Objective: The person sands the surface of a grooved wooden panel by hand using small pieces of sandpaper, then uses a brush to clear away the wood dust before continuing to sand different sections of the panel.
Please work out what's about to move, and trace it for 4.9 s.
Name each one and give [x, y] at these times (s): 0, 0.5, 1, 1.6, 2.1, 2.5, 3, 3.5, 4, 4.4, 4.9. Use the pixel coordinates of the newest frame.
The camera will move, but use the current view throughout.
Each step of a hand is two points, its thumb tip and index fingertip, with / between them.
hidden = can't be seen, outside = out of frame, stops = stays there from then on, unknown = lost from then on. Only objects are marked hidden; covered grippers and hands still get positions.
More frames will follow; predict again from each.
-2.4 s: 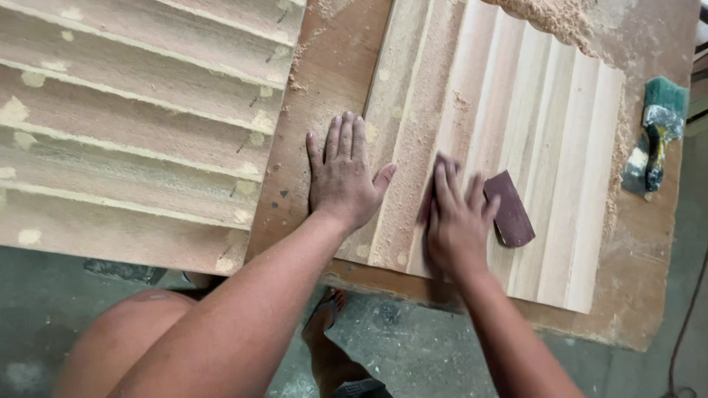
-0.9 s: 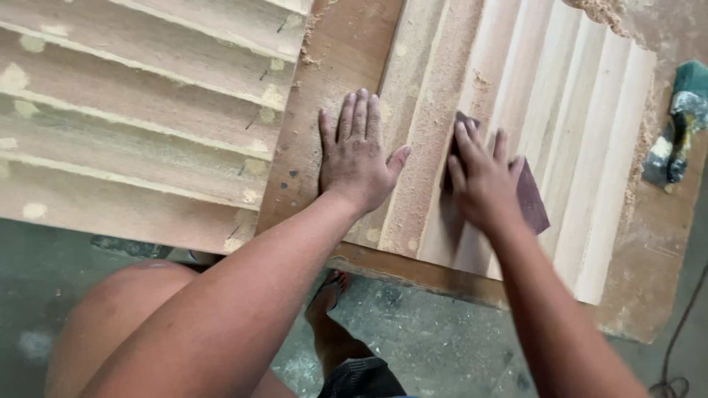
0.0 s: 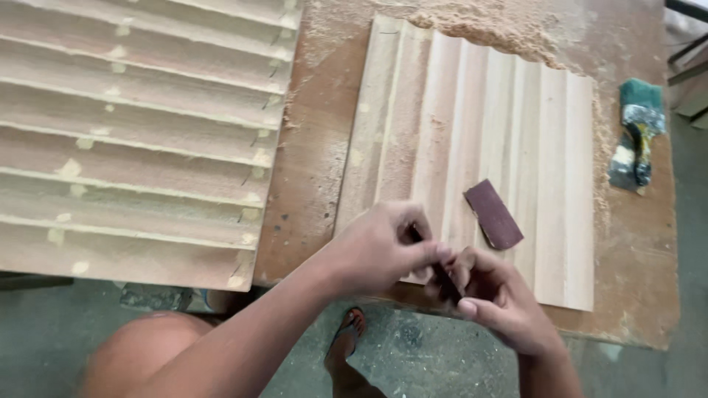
folded maroon sandpaper strip: [435, 265] [448, 276] [436, 271] [438, 251] [417, 246] [427, 197] [431, 204] [429, 209] [424, 237] [428, 191] [422, 189]
left hand: [451, 250]/[427, 254] [460, 257]/[447, 252] [450, 251]/[447, 251] [442, 239]/[431, 211] [388, 206]/[371, 163] [389, 214]/[371, 174] [392, 218]/[374, 176] [395, 219]/[377, 177] [393, 219]/[376, 177] [393, 219]/[374, 176] [387, 220]/[370, 177]
right hand: [456, 305]/[463, 293] [450, 292]/[457, 307] [436, 289]/[434, 299] [431, 274]/[436, 248] [414, 255]/[409, 224] [420, 210]/[422, 175] [423, 215]/[424, 180] [421, 220]/[424, 185] [418, 247]/[419, 209] [425, 202]/[424, 167] [420, 198]/[420, 165]

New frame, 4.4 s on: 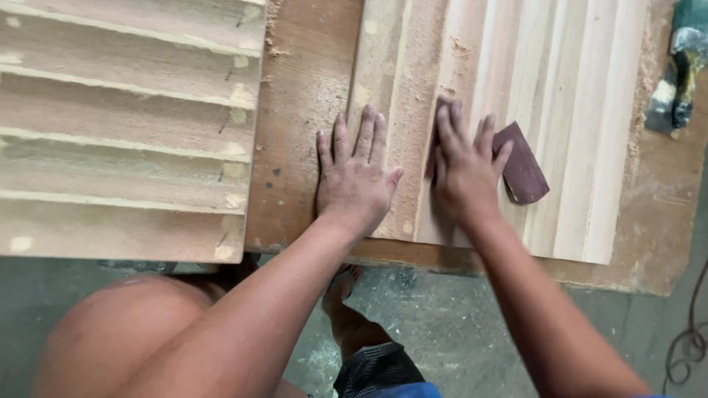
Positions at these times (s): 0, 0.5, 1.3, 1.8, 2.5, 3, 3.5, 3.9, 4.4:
folded maroon sandpaper strip: [444, 137] [436, 136] [437, 160] [440, 178] [440, 144] [446, 130] [444, 163] [435, 196] [449, 127]
wide curved maroon sandpaper piece: [520, 164] [520, 175] [529, 213] stops
left hand: [402, 172]/[380, 119] [395, 173]/[375, 121] [398, 173]/[380, 117] [397, 173]/[378, 117] [399, 172]/[382, 119] [403, 170]/[383, 117] [401, 171]/[383, 118] [403, 172]/[381, 113] [465, 162]/[464, 120]
right hand: [439, 151]/[439, 108] [433, 147]/[435, 105] [432, 168]/[437, 128] [383, 204]/[424, 153] [387, 171]/[434, 119] [433, 135]/[448, 96] [435, 183]/[441, 142] [431, 216]/[438, 175] [547, 103]/[577, 77]

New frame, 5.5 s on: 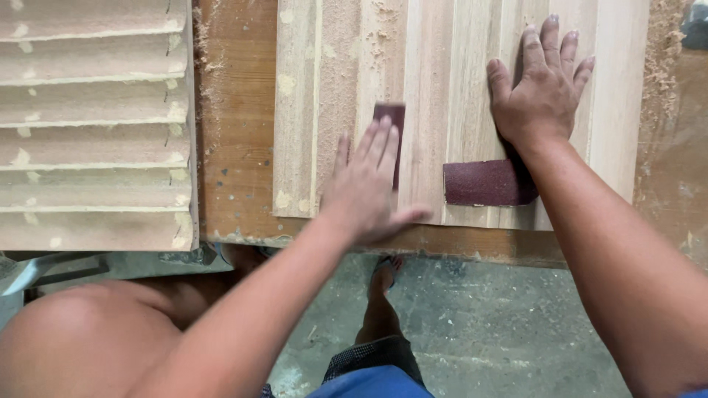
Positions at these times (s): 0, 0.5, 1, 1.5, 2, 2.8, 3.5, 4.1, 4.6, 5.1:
folded maroon sandpaper strip: [386, 147] [389, 159] [381, 197] [385, 194] [384, 227] [391, 117] [386, 218] [389, 139] [386, 191] [383, 217]
left hand: [440, 207]/[396, 130] [434, 205]/[397, 136] [438, 267]/[392, 177] [436, 270]/[394, 175] [432, 313]/[391, 210] [447, 186]/[399, 103] [439, 296]/[393, 201] [442, 217]/[395, 124] [439, 272]/[398, 172] [430, 304]/[391, 198]

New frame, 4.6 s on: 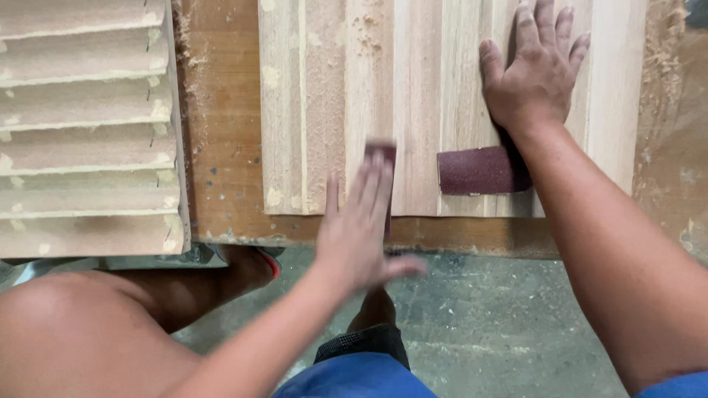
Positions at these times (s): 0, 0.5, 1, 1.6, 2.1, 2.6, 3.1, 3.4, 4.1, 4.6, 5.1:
folded maroon sandpaper strip: [378, 188] [378, 214] [379, 178] [377, 189] [376, 155] [378, 221] [380, 195] [381, 85] [378, 214] [378, 224] [380, 177]
left hand: [435, 269]/[389, 168] [428, 301]/[385, 194] [436, 255]/[386, 158] [425, 283]/[386, 169] [436, 239]/[386, 135] [430, 307]/[383, 203] [445, 271]/[391, 169] [445, 126]/[387, 48] [440, 300]/[384, 193] [450, 304]/[386, 201] [454, 244]/[391, 148]

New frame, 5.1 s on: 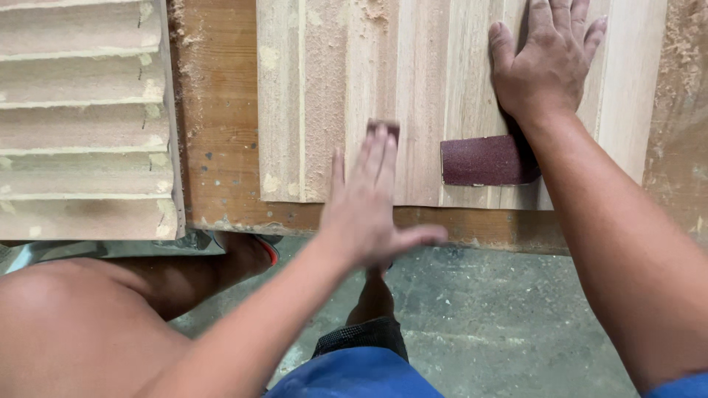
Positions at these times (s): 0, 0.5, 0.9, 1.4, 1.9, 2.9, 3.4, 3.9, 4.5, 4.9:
folded maroon sandpaper strip: [381, 166] [381, 115] [381, 123] [380, 83] [381, 88] [379, 52] [381, 58] [381, 246] [363, 289] [399, 265]
left hand: [454, 236]/[392, 136] [451, 176]/[389, 86] [451, 174]/[393, 94] [461, 133]/[392, 51] [460, 142]/[390, 59] [463, 108]/[390, 24] [463, 113]/[392, 26] [364, 279]/[392, 238] [348, 272]/[347, 281] [391, 244]/[404, 211]
right hand: [496, 26]/outside [496, 24]/outside [497, 27]/outside [496, 27]/outside [497, 24]/outside [495, 22]/outside [498, 24]/outside [464, 64]/[498, 18] [359, 308]/[391, 306] [394, 281]/[420, 295]

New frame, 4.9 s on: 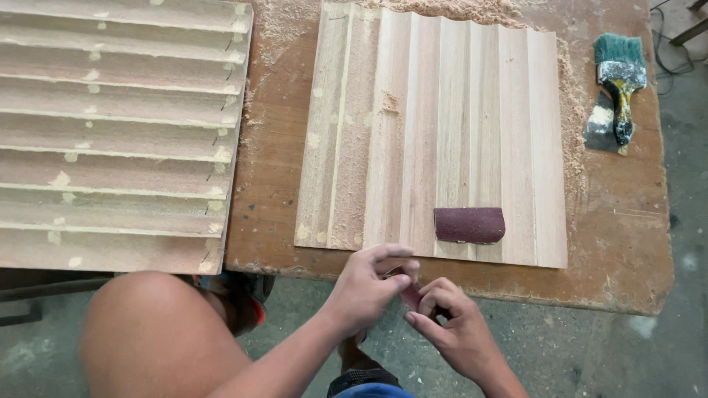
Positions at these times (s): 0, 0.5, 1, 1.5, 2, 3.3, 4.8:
folded maroon sandpaper strip: [413, 298] [439, 326] [426, 284] [384, 210] [383, 149] [380, 195] [376, 150]
left hand: [409, 279]/[417, 255] [418, 336]/[411, 244] [355, 155]/[321, 115] [352, 162]/[319, 122] [348, 162]/[318, 122] [352, 161]/[322, 123] [353, 164]/[323, 125]
right hand: [407, 315]/[428, 326] [438, 345]/[457, 355] [422, 301]/[412, 264] [376, 215]/[376, 194] [376, 157]/[380, 131] [372, 204]/[373, 173] [317, 165]/[363, 121]

